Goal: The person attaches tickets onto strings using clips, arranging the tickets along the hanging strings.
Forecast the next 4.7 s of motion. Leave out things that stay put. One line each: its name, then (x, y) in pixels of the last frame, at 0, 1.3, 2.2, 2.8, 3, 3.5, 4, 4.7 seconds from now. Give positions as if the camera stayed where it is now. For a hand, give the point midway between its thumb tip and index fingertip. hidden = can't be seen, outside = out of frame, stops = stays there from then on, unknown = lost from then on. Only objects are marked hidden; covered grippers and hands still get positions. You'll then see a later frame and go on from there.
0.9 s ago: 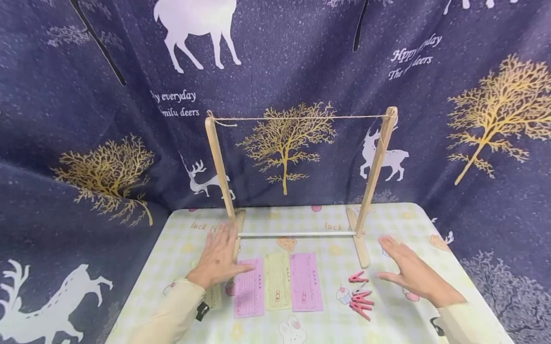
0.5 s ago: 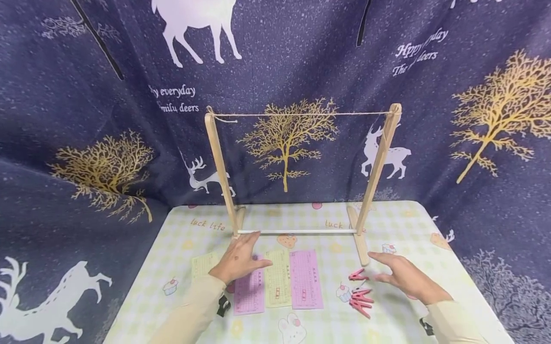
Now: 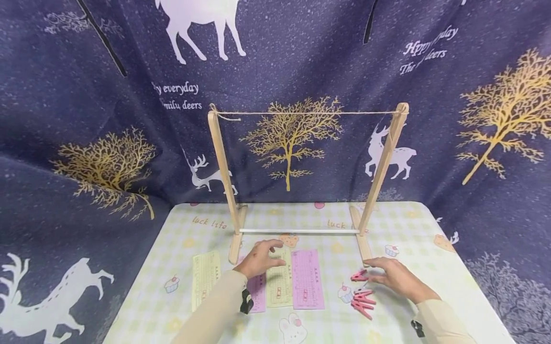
pink paper ticket: (307, 280) (307, 280) (304, 279) (301, 258) (301, 247) (289, 229) (280, 208) (264, 186)
red plastic clip: (359, 277) (359, 273) (359, 257) (360, 233) (360, 224) (349, 207) (335, 187) (310, 158)
left hand: (283, 254) (297, 255) (301, 253) (300, 230) (295, 224) (284, 209) (268, 194) (246, 167)
right hand: (366, 271) (366, 273) (362, 257) (363, 230) (361, 223) (351, 206) (336, 186) (310, 156)

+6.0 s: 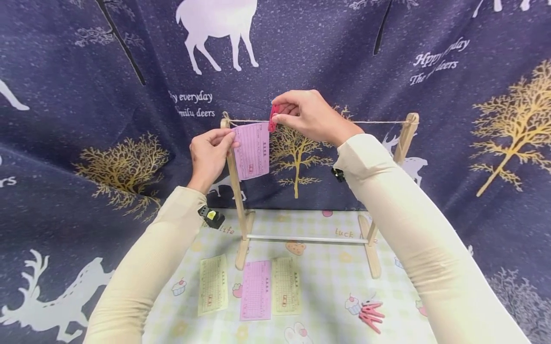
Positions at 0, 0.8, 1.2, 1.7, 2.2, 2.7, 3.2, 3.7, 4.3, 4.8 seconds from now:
red plastic clip: (273, 118) (259, 106) (253, 109) (254, 113) (250, 118) stops
left hand: (233, 132) (232, 125) (231, 125) (232, 129) (232, 128) (232, 131) (238, 139) (261, 167) (266, 220) (269, 243)
right hand: (272, 111) (255, 98) (249, 102) (251, 106) (246, 113) (244, 112) (254, 114) (300, 173) (348, 235) (368, 263)

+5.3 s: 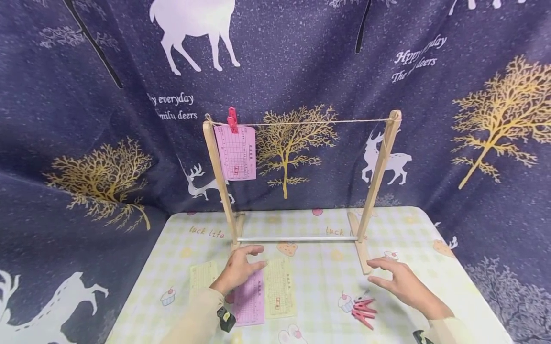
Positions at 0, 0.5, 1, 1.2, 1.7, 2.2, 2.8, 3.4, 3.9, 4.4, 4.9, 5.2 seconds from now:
yellow paper ticket: (280, 288) (280, 288) (280, 288) (280, 288) (280, 288) (280, 288) (280, 286) (283, 280) (285, 241) (283, 229) (278, 220) (277, 214)
gray plastic clip: (359, 299) (359, 299) (359, 299) (359, 299) (359, 299) (361, 295) (361, 296) (362, 296) (362, 296) (362, 285) (358, 256) (356, 240)
left hand: (263, 257) (263, 262) (265, 265) (265, 266) (266, 262) (265, 264) (269, 264) (276, 249) (274, 228) (271, 215) (266, 202) (263, 195)
right hand: (367, 273) (373, 286) (371, 294) (369, 294) (365, 294) (368, 297) (368, 298) (369, 297) (369, 297) (369, 285) (364, 255) (361, 241)

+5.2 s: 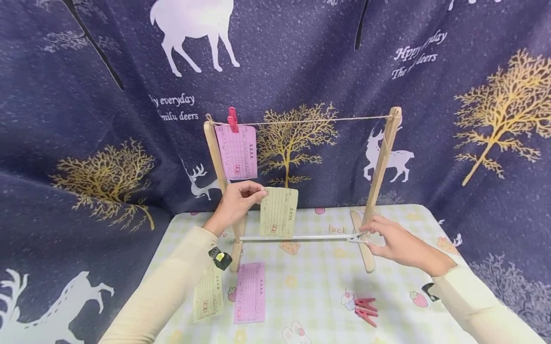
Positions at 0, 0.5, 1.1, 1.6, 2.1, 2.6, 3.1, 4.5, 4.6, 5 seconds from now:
yellow paper ticket: (278, 212) (278, 205) (278, 197) (276, 185) (276, 173) (276, 160) (274, 153) (274, 154) (275, 154) (279, 152)
gray plastic clip: (357, 238) (351, 213) (340, 191) (326, 167) (309, 147) (294, 128) (282, 110) (276, 121) stops
left hand: (264, 194) (263, 187) (263, 176) (259, 163) (258, 150) (255, 138) (253, 131) stops
right hand: (363, 239) (352, 210) (342, 189) (323, 165) (310, 145) (293, 122) (281, 101) (272, 115) stops

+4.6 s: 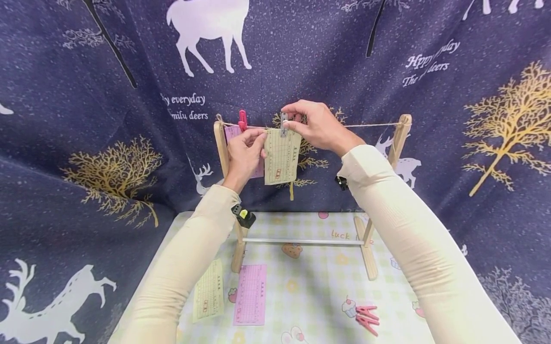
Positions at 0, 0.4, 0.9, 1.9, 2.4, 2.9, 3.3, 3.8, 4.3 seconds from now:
left hand: (265, 133) (267, 131) (263, 140) (255, 194) (253, 225) (252, 248) (249, 259) (242, 268) (243, 270)
right hand: (282, 117) (283, 116) (295, 121) (342, 209) (357, 252) (366, 275) (370, 290) (374, 305) (374, 310)

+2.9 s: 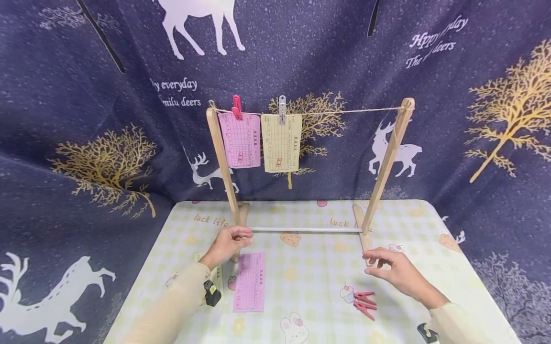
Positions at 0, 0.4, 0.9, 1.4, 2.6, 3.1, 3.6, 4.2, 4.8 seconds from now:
pink paper ticket: (250, 282) (250, 282) (250, 282) (250, 282) (251, 281) (261, 272) (265, 252) (272, 239) (278, 227)
red plastic clip: (364, 296) (364, 296) (364, 296) (364, 296) (365, 295) (365, 295) (366, 296) (366, 281) (364, 254)
left hand: (250, 238) (247, 249) (241, 257) (242, 260) (243, 262) (247, 253) (250, 240) (259, 228) (266, 212)
right hand: (364, 265) (368, 279) (372, 293) (371, 297) (371, 298) (370, 301) (371, 301) (371, 284) (370, 253)

